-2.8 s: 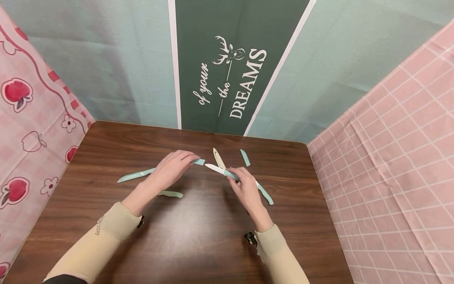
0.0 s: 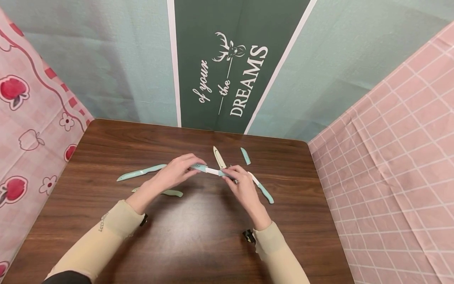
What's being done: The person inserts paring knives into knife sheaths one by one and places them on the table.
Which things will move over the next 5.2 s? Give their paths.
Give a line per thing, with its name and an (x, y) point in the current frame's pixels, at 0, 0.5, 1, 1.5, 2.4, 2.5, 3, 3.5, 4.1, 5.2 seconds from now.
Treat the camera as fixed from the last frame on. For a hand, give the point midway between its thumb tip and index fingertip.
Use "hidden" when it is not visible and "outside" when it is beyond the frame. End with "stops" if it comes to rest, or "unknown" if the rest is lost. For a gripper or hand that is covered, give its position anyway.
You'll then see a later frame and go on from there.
teal-handled paring knife: (219, 173) (218, 172) (219, 171) (218, 171) (217, 171) (214, 172) (203, 174) (190, 179) (181, 183) (176, 186)
teal knife sheath: (196, 166) (198, 166) (198, 163) (200, 165) (202, 167) (200, 168) (194, 172) (182, 178) (172, 181) (167, 185)
left hand: (206, 170) (205, 167) (198, 163) (202, 168) (204, 169) (204, 169) (201, 174) (189, 180) (180, 183) (172, 186)
right hand: (225, 175) (224, 175) (227, 174) (226, 173) (223, 174) (221, 174) (212, 178) (201, 181) (195, 187) (189, 190)

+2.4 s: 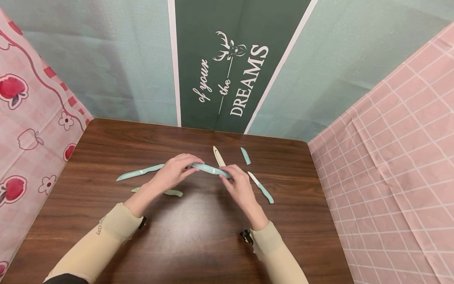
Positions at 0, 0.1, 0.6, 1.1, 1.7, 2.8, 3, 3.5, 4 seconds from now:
teal-handled paring knife: (217, 171) (214, 172) (203, 174) (190, 178) (181, 183) (176, 185) stops
teal knife sheath: (202, 167) (200, 168) (194, 172) (182, 178) (172, 181) (167, 185) stops
left hand: (204, 169) (204, 169) (201, 174) (189, 180) (180, 183) (172, 186) (171, 186) stops
right hand: (223, 174) (221, 174) (212, 178) (201, 181) (195, 187) (189, 189) stops

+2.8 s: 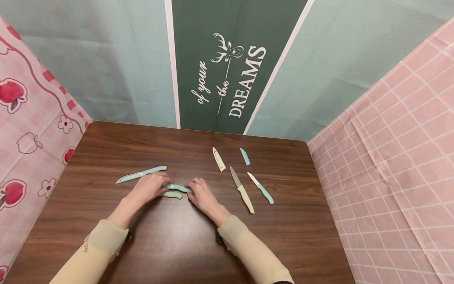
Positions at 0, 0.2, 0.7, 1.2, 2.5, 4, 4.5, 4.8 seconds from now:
teal knife sheath: (167, 186) (165, 186) (166, 186) (164, 186) (156, 185) stops
cream knife sheath: (219, 159) (219, 159) (219, 159) (219, 159) (219, 159) (219, 158) (215, 163) (211, 170)
left hand: (172, 188) (170, 188) (169, 188) (168, 187) (210, 178) (225, 172) (225, 173) (222, 174)
right hand: (189, 191) (188, 191) (188, 192) (186, 191) (235, 187) (249, 198) stops

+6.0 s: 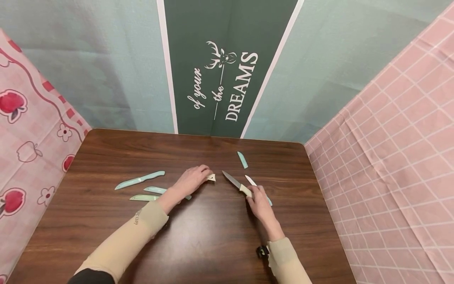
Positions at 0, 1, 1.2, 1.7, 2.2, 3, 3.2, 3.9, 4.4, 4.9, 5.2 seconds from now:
cream-handled paring knife: (240, 187) (238, 179) (237, 179) (235, 180) (233, 178) (231, 178) (229, 178) (227, 178) stops
cream knife sheath: (206, 176) (198, 166) (198, 166) (200, 168) (203, 169) (205, 172) (207, 173) (208, 173) (210, 174) stops
left hand: (214, 177) (204, 168) (205, 168) (207, 170) (210, 172) (213, 174) (214, 174) (215, 175) (218, 176) (221, 178) (221, 178)
right hand: (252, 194) (252, 184) (251, 184) (249, 184) (247, 182) (245, 181) (243, 181) (240, 181) (238, 181) stops

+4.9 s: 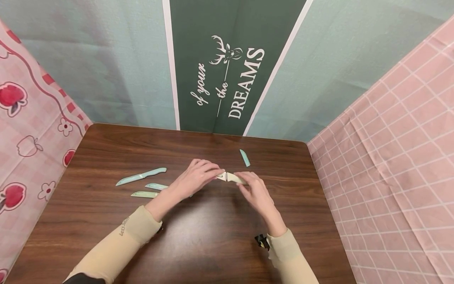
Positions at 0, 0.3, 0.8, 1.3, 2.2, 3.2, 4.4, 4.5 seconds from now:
cream-handled paring knife: (228, 177) (228, 177) (222, 177) (206, 175) (193, 175) stops
cream knife sheath: (216, 174) (216, 174) (211, 174) (194, 170) (182, 166) stops
left hand: (224, 177) (224, 177) (217, 176) (203, 173) (192, 172) stops
right hand: (240, 180) (239, 180) (233, 180) (219, 180) (204, 182) (201, 184) (207, 183) (211, 181)

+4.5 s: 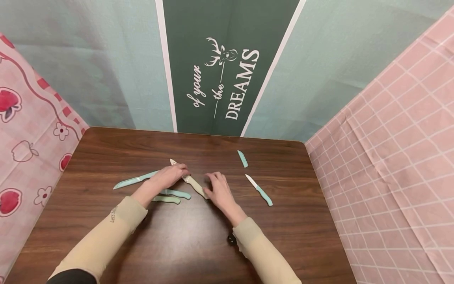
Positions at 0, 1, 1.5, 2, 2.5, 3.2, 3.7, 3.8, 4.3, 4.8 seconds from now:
small teal-handled paring knife: (258, 189) (258, 189) (258, 187) (260, 185) (260, 184) (259, 184) (260, 186) (260, 186) (259, 178) (256, 174)
short teal knife sheath: (243, 159) (243, 159) (243, 159) (243, 159) (243, 158) (232, 169) (231, 172) (231, 173) (230, 164) (222, 165)
left hand: (189, 175) (224, 180) (237, 178) (245, 170) (248, 167) (241, 167) (235, 171) (235, 172) (234, 166) (226, 166)
right hand: (208, 182) (251, 185) (265, 192) (269, 196) (269, 196) (267, 195) (269, 196) (269, 195) (269, 187) (264, 180)

